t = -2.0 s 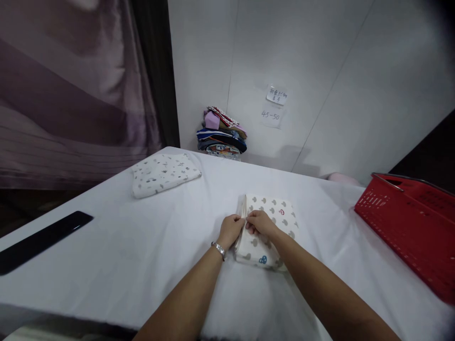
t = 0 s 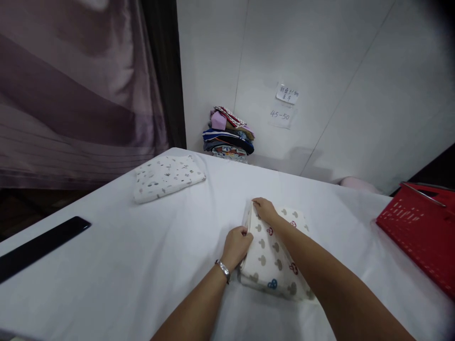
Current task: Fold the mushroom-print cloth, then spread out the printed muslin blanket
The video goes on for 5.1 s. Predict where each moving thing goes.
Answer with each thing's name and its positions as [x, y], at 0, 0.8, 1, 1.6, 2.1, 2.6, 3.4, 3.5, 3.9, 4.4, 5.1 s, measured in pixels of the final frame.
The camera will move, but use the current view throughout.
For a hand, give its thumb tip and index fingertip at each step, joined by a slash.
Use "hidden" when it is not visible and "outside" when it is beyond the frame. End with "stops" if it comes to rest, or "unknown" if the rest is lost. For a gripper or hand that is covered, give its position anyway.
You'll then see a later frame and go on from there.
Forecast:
folded cream mushroom-print cloth: [277, 246] [278, 245] [278, 244] [288, 246] [303, 243] stops
left hand: [248, 236]/[249, 242] [252, 237]/[251, 241] [250, 236]/[251, 240] [266, 254]/[267, 258] [271, 254]/[274, 252] [284, 251]/[287, 251] [293, 259]/[298, 258] [297, 263]/[301, 261] [307, 267]/[307, 270] [314, 275]/[312, 277] [314, 276]/[311, 279]
right hand: [255, 203]/[250, 202] [261, 247]/[257, 229] [278, 252]/[274, 234] [315, 239]/[310, 219] [323, 274]/[314, 267] [332, 297]/[324, 287] [329, 287]/[320, 285] [330, 286]/[321, 286] [332, 287]/[323, 287] [329, 289]/[321, 287] [328, 283]/[323, 288]

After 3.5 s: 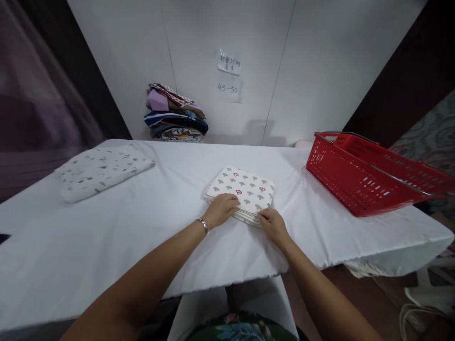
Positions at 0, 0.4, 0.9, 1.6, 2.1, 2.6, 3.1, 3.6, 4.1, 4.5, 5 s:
left hand: [236, 208]/[241, 206] [243, 208]/[244, 211] [248, 212]/[249, 214] [248, 212]/[248, 216] [246, 214]/[250, 215] [248, 212]/[249, 214] [242, 214]/[243, 215] [243, 210]/[243, 213] [237, 214]/[239, 214] [239, 211]/[241, 213] [236, 213]/[238, 215]
right hand: [260, 215]/[255, 218] [261, 215]/[256, 218] [258, 217]/[254, 218] [258, 214]/[256, 219] [258, 215]/[256, 220] [255, 216]/[255, 219] stops

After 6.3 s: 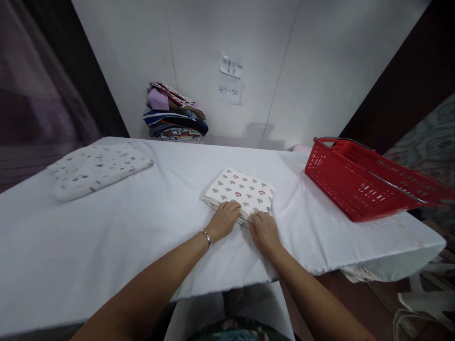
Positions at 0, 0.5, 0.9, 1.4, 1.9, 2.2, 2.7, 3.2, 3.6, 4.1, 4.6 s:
left hand: [236, 215]/[240, 217] [238, 213]/[240, 216] [237, 217]/[237, 221] [239, 216]/[238, 219] [238, 215]/[237, 219] [237, 218]/[236, 223] [238, 219]/[238, 223] [237, 218]/[237, 222] [207, 206]/[210, 202] [212, 212]/[221, 206] [212, 213]/[213, 208]
right hand: [251, 222]/[251, 220] [248, 220]/[250, 219] [249, 219]/[250, 219] [248, 221]/[249, 219] [249, 219]/[250, 219] [249, 219]/[250, 219] [248, 224]/[247, 213] [246, 220]/[247, 219] [247, 221]/[246, 213] [263, 217]/[257, 210] [266, 220]/[262, 211]

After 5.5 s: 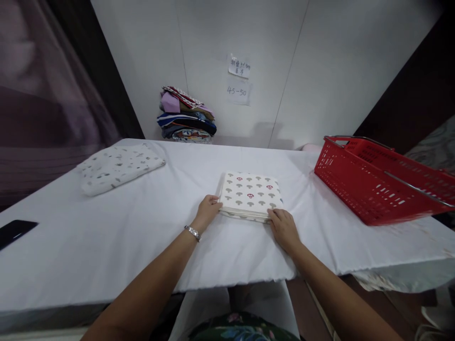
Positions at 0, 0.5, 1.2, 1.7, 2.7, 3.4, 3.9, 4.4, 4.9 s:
left hand: [222, 204]/[218, 200] [222, 204]/[218, 200] [222, 200]/[219, 200] [223, 201]/[219, 199] [226, 204]/[223, 209] unknown
right hand: [271, 220]/[267, 210] [271, 221]/[265, 210] [225, 207]/[224, 209] [223, 209]/[223, 210] [228, 201]/[227, 205] [230, 199]/[229, 202] [230, 203]/[227, 202] [230, 205]/[224, 200] [228, 209]/[222, 201]

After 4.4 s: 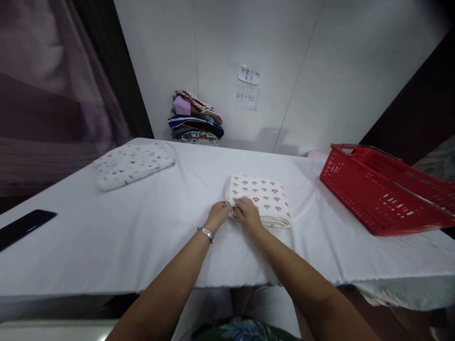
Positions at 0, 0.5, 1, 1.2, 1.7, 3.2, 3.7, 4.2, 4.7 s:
left hand: [233, 207]/[233, 211] [232, 207]/[236, 208] [231, 206]/[234, 206] [227, 207]/[232, 206] [226, 203]/[231, 206] [250, 210]/[249, 198] [249, 214]/[246, 202] [249, 197]/[243, 188] [225, 188]/[222, 187]
right hand: [238, 207]/[233, 201] [236, 211]/[230, 203] [234, 204]/[230, 205] [231, 208]/[227, 207] [230, 214]/[223, 210] [273, 206]/[273, 197] [263, 204]/[263, 196] [261, 196]/[262, 188] [262, 195]/[262, 188]

